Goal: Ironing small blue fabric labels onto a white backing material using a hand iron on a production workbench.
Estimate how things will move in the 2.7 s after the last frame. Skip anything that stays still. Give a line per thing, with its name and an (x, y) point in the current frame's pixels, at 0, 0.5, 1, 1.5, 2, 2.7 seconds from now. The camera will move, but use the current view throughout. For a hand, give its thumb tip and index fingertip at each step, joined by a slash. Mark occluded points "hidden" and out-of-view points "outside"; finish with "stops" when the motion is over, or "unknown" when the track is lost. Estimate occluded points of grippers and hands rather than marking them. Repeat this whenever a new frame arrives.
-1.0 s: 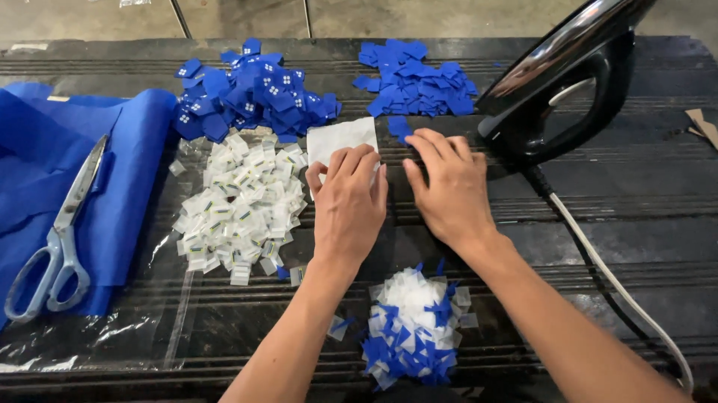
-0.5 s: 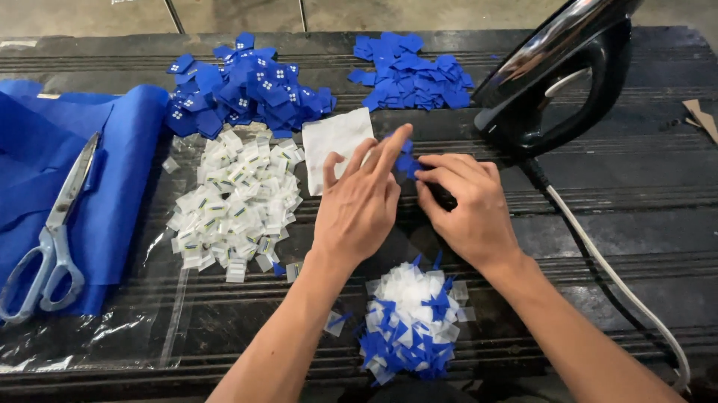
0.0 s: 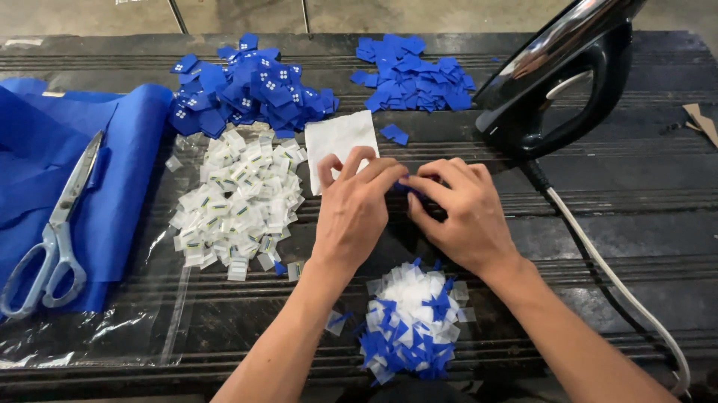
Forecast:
left hand: (374, 173)/(404, 175) (355, 171)/(374, 164) (362, 171)/(377, 168) (288, 193)/(291, 172) (279, 210)/(267, 187) (286, 177)/(240, 158)
right hand: (407, 192)/(408, 185) (423, 187)/(408, 180) (416, 192)/(408, 185) (421, 182)/(405, 178) (421, 183)/(404, 179) (419, 189)/(409, 182)

